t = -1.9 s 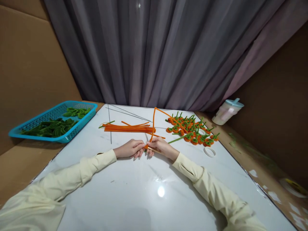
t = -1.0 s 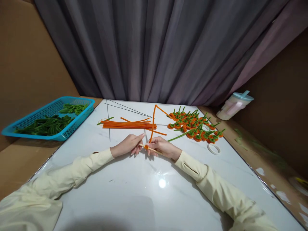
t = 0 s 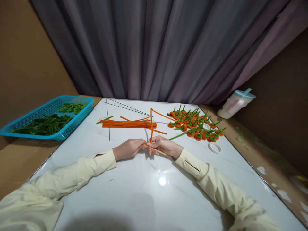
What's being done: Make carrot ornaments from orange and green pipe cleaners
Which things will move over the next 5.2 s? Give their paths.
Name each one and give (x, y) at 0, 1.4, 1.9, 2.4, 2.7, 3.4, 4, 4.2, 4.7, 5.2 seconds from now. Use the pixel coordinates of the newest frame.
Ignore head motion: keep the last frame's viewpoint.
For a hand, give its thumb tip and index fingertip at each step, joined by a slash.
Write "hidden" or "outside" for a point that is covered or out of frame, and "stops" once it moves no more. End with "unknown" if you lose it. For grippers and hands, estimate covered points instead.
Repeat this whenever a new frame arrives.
orange pipe cleaner: (152, 119) (154, 118) (148, 128) (148, 130) (148, 131) (150, 129) (149, 131) stops
left hand: (145, 145)/(144, 147) (142, 147)/(145, 147) (146, 146)/(143, 147) (144, 145)/(143, 149) (142, 148)/(143, 149) (148, 139)/(139, 150) (148, 144)/(143, 151) (145, 146)/(143, 151) (146, 142)/(140, 147) (149, 143)/(142, 151)
right hand: (148, 145)/(148, 148) (148, 145)/(147, 145) (148, 147)/(148, 144) (148, 144)/(148, 142) (148, 145)/(146, 145) (147, 143)/(147, 142) stops

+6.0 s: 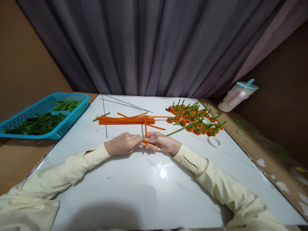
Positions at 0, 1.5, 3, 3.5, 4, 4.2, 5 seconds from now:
orange pipe cleaner: (146, 128) (147, 115) (151, 97) (151, 121) (151, 96) (147, 96) (149, 105)
wooden stick: (153, 146) (165, 135) (164, 86) (159, 128) (167, 82) (159, 86) hidden
left hand: (141, 142)/(141, 144) (148, 133)/(141, 143) (147, 99)/(144, 108) (140, 122)/(139, 127) (150, 99)/(144, 112) (145, 101)/(142, 108) (134, 109)/(146, 106)
right hand: (146, 140)/(148, 139) (148, 130)/(145, 128) (155, 102)/(156, 108) (161, 115)/(159, 121) (154, 95)/(155, 104) (150, 99)/(150, 107) (163, 106)/(156, 109)

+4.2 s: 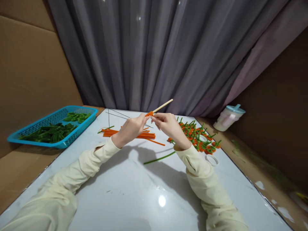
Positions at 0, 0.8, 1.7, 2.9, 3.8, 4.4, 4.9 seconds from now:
orange pipe cleaner: (150, 114) (152, 122) (155, 129) (154, 135) (151, 117) (194, 128) (155, 122)
wooden stick: (161, 107) hidden (167, 135) (161, 137) (159, 107) (168, 142) (169, 120)
left hand: (148, 118)/(145, 123) (138, 124)/(149, 122) (153, 130)/(152, 132) (140, 136)/(152, 140) (148, 116)/(146, 123) (143, 137)/(151, 141) (154, 125)/(153, 130)
right hand: (153, 117)/(153, 123) (163, 123)/(157, 125) (159, 129)/(161, 135) (158, 131)/(160, 136) (156, 124)/(156, 130) (163, 132)/(163, 136) (160, 124)/(161, 128)

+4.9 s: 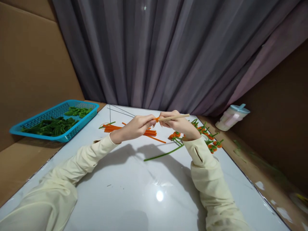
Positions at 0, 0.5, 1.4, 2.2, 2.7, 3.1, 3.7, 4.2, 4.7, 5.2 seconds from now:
orange pipe cleaner: (157, 119) (155, 117) (197, 129) (157, 120) (195, 123) (183, 124) (158, 139) (161, 137) (154, 116) (154, 128)
wooden stick: (172, 117) (168, 114) (163, 134) (169, 114) (166, 134) (164, 146) (171, 146) (174, 140) (165, 107) (159, 131)
left hand: (156, 122)/(154, 127) (153, 118)/(157, 117) (147, 130)/(150, 133) (156, 118)/(148, 127) (145, 133)/(148, 133) (154, 146)/(148, 143) (160, 140)/(152, 142) (160, 134)/(154, 141) (155, 118)/(151, 126) (150, 129)/(147, 130)
right hand: (162, 122)/(163, 126) (156, 117)/(159, 126) (165, 129)/(165, 134) (164, 126)/(165, 132) (161, 135)/(160, 137) (159, 140)/(162, 145) (161, 141)/(167, 145) (161, 134)/(162, 141) (157, 116)/(158, 123) (169, 134)/(166, 137)

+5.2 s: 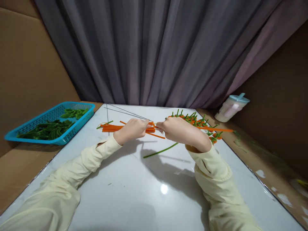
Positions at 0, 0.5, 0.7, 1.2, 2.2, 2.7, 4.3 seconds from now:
orange pipe cleaner: (152, 124) (154, 124) (150, 115) (149, 122) (148, 127) (152, 127) (150, 135)
wooden stick: (157, 127) (164, 124) (158, 107) (154, 122) (155, 128) (160, 122) (161, 133)
left hand: (148, 125)/(145, 127) (150, 126)/(149, 129) (148, 118)/(147, 123) (144, 125)/(142, 127) (143, 131)/(140, 136) (157, 130)/(152, 136) (153, 142)/(144, 144)
right hand: (167, 129)/(164, 132) (167, 121)/(169, 125) (165, 124)/(163, 129) (166, 125)/(164, 130) (165, 130)/(163, 135) (156, 121)/(164, 126) (157, 126)/(164, 131)

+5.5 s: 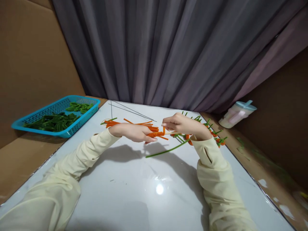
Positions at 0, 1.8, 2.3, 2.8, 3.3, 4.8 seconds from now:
orange pipe cleaner: (156, 134) (158, 134) (149, 133) (141, 143) (141, 150) (144, 141)
wooden stick: (166, 133) hidden (155, 129) (146, 144) (143, 152) (149, 141)
right hand: (164, 126)/(171, 131) (160, 125)/(162, 124) (154, 132)/(157, 134) (146, 147)/(148, 154) (150, 156)/(150, 162) (148, 146)/(148, 153)

